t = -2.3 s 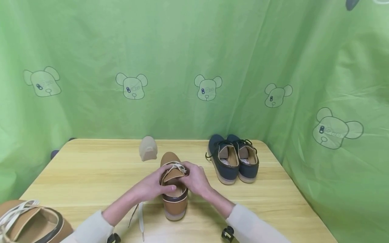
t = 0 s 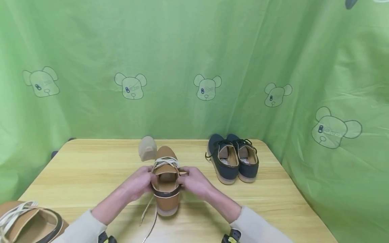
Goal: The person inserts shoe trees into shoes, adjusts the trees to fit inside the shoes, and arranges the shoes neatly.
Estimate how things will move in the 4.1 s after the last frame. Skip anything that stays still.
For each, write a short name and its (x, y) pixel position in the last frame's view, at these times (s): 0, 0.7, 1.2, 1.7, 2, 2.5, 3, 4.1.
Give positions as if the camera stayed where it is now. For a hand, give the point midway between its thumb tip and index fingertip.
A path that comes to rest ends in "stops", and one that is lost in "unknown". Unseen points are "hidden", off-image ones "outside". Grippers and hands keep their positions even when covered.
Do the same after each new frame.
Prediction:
brown shoe with white laces: (166, 180) (133, 155) (116, 142) (117, 148) (118, 155) (119, 158) stops
left hand: (170, 175) (137, 152) (118, 135) unknown
right hand: (186, 174) (154, 151) (139, 139) (138, 146) (137, 152) (140, 155) (141, 155) (141, 161)

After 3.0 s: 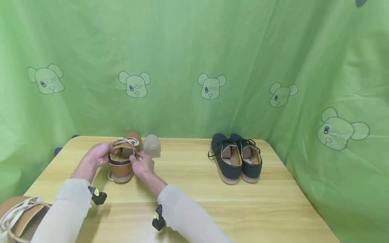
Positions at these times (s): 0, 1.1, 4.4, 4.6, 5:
brown shoe with white laces: (24, 219) (24, 219) (79, 204) (88, 201) (101, 196)
left hand: (126, 146) (121, 150) (90, 175) unknown
right hand: (145, 153) (144, 159) (106, 196) (112, 194) (123, 190)

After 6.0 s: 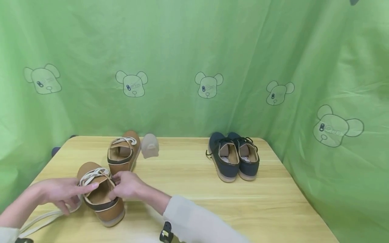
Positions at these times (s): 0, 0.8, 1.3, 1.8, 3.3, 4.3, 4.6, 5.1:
brown shoe with white laces: (100, 192) (97, 194) (94, 191) (99, 184) (167, 159) (182, 168) stops
left hand: (103, 187) (96, 196) (89, 190) (100, 178) (167, 145) (183, 158) stops

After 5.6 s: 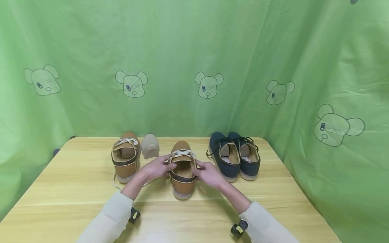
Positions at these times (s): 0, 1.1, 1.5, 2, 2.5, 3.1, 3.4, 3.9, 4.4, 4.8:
beige shoe tree: (150, 146) (150, 146) (150, 146) (150, 146) (150, 146) (150, 146) (152, 144) (153, 144) (156, 145) (158, 145)
left hand: (186, 159) (187, 158) (186, 158) (186, 158) (182, 156) (168, 143) (164, 146) stops
right hand: (202, 164) (190, 163) (191, 165) stops

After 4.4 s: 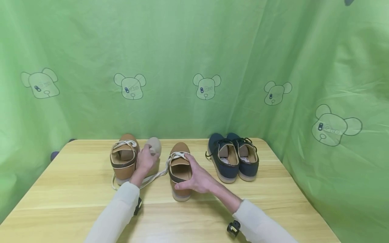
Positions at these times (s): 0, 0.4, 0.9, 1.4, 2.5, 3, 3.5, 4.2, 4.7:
beige shoe tree: (154, 146) (156, 147) (160, 147) (165, 149) (171, 165) (172, 173) (179, 173) (182, 169) (183, 169)
left hand: (164, 149) (164, 147) (166, 147) (169, 148) (174, 161) (177, 168) (187, 168) (193, 167) (195, 167)

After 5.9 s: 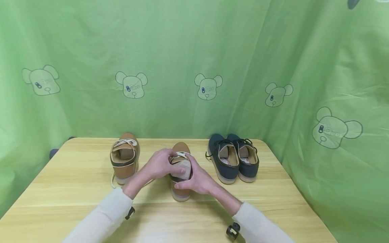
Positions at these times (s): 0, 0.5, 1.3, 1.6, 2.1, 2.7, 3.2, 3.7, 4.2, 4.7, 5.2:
left hand: (191, 162) (190, 162) (190, 163) (190, 163) (190, 162) (188, 162) (187, 160) (186, 159) (186, 160) (183, 158) (168, 169)
right hand: (190, 167) (191, 167) (191, 167) (191, 167) (190, 167) (190, 167) (190, 167) (189, 168) (189, 167) (190, 167) (200, 157)

